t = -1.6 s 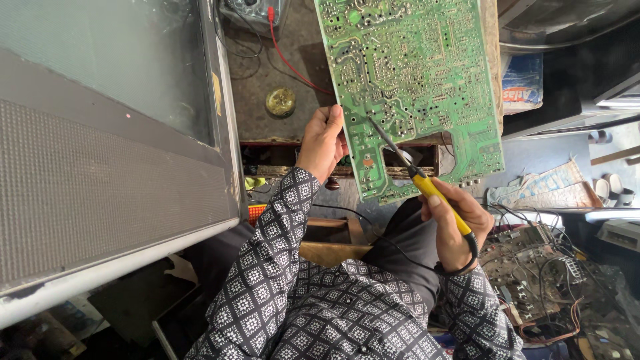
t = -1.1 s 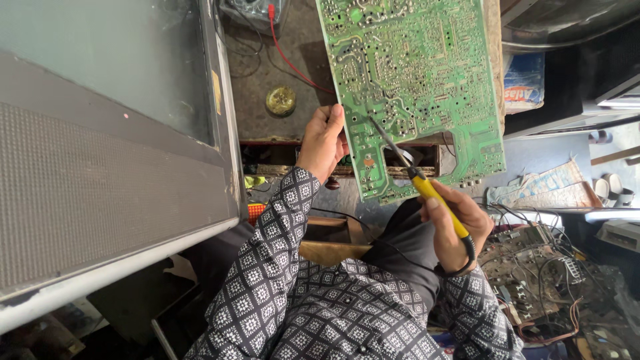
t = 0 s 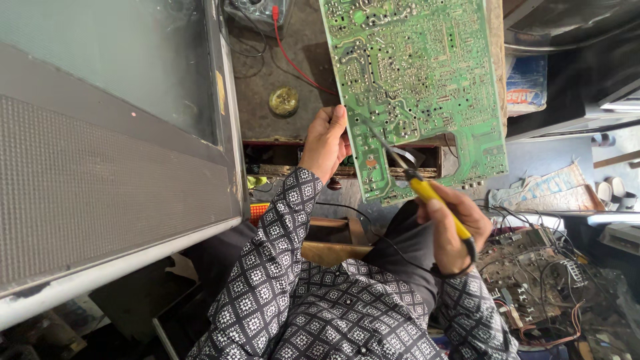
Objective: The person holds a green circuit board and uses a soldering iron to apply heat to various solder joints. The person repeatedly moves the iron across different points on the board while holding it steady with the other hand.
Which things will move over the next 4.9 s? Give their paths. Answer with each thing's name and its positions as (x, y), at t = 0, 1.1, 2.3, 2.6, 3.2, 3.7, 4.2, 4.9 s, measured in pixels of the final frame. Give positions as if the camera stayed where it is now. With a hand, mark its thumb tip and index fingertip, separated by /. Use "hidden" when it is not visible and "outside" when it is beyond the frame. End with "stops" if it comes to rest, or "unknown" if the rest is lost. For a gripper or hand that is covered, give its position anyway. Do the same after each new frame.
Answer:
yellow-handled soldering iron: (420, 186) (427, 181) (429, 180) (429, 180) (429, 182) (436, 173) (443, 166) (444, 168)
left hand: (338, 109)/(347, 114) (338, 108)/(347, 113) (339, 107)/(348, 113) (340, 107)/(349, 113) (340, 108)/(349, 113) (342, 106)/(347, 107) (341, 99)/(363, 103) (344, 99)/(360, 103)
right hand: (435, 200)/(434, 183) (442, 193)/(439, 179) (444, 194)/(440, 179) (445, 194)/(441, 179) (443, 193)/(440, 180) (456, 186)/(447, 173) (463, 178)/(452, 165) (466, 179)/(453, 167)

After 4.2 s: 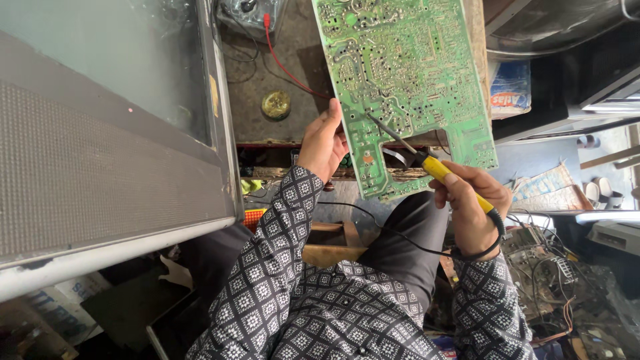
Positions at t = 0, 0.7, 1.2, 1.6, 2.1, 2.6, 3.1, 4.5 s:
yellow-handled soldering iron: (433, 166) (434, 167) (432, 168) (432, 169) (430, 172) (429, 174) (419, 179) (417, 181)
right hand: (453, 177)/(442, 165) (455, 178)/(443, 166) (454, 179)/(442, 167) (454, 180)/(442, 167) (449, 183)/(440, 171) (448, 184)/(441, 171) (427, 195)/(429, 176) (428, 194)/(430, 178)

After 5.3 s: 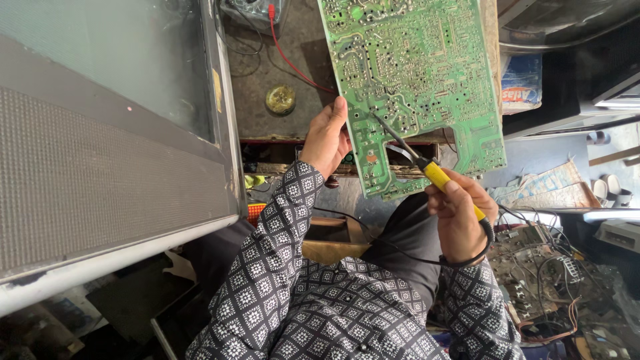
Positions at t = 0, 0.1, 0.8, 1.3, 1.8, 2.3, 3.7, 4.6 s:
yellow-handled soldering iron: (432, 172) (432, 172) (428, 175) (421, 181) (426, 178) (425, 177) (439, 164) (439, 165)
right hand: (455, 185)/(443, 172) (454, 183)/(442, 171) (448, 189)/(439, 174) (433, 195)/(434, 179) (445, 189)/(436, 176) (442, 190)/(435, 176) (462, 174)/(448, 163) (461, 178)/(449, 166)

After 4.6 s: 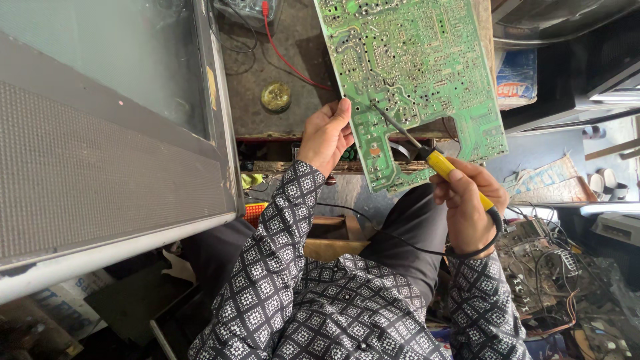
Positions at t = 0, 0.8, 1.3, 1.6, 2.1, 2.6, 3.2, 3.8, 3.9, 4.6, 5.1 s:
yellow-handled soldering iron: (436, 161) (419, 170) (428, 166) (431, 164) (434, 165) (427, 171) (422, 176) (429, 170) (427, 170) (415, 174) (426, 170)
right hand: (458, 173)/(446, 162) (424, 191)/(426, 167) (434, 185)/(437, 162) (443, 177)/(445, 161) (449, 175)/(443, 162) (439, 185)/(438, 168) (434, 187)/(433, 173) (447, 182)/(441, 170) (443, 181)/(439, 169) (421, 190)/(427, 172) (442, 180)/(437, 168)

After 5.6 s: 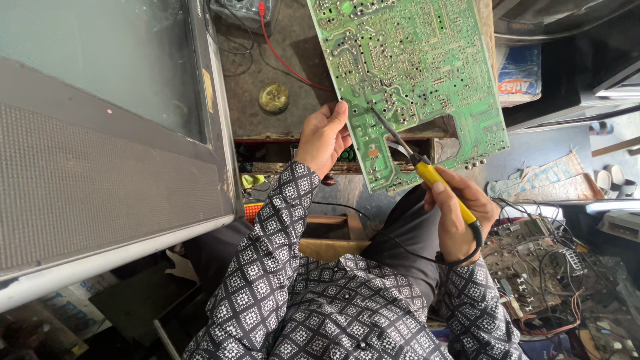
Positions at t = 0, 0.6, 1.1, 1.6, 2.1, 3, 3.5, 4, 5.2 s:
yellow-handled soldering iron: (425, 171) (426, 171) (429, 170) (431, 171) (428, 172) (412, 167) (412, 172) (407, 176) (458, 219)
right hand: (441, 183)/(437, 169) (444, 182)/(439, 170) (448, 182)/(441, 168) (447, 184)/(442, 170) (444, 184)/(441, 171) (415, 188)/(416, 163) (412, 196)/(412, 168) (406, 202)/(410, 177) (476, 236)/(468, 220)

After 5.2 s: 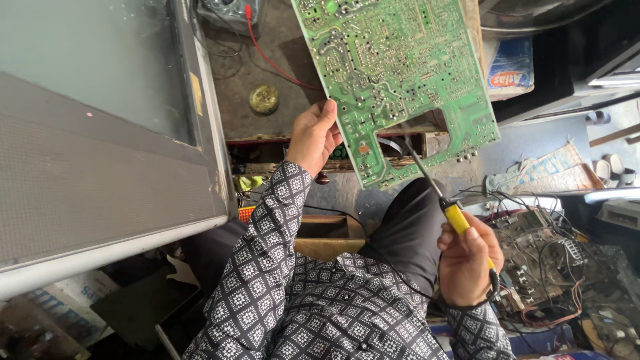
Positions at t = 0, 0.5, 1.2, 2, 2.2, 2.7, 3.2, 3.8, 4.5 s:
yellow-handled soldering iron: (453, 213) (447, 235) (442, 235) (448, 223) (463, 234) (465, 228) (463, 235) (436, 239) (450, 162)
right hand: (471, 230)/(463, 214) (469, 250)/(457, 236) (447, 269)/(445, 238) (463, 241)/(463, 222) (486, 245)/(477, 229) (490, 239)/(473, 226) (476, 247)/(474, 229) (438, 269)/(440, 241) (455, 172)/(455, 153)

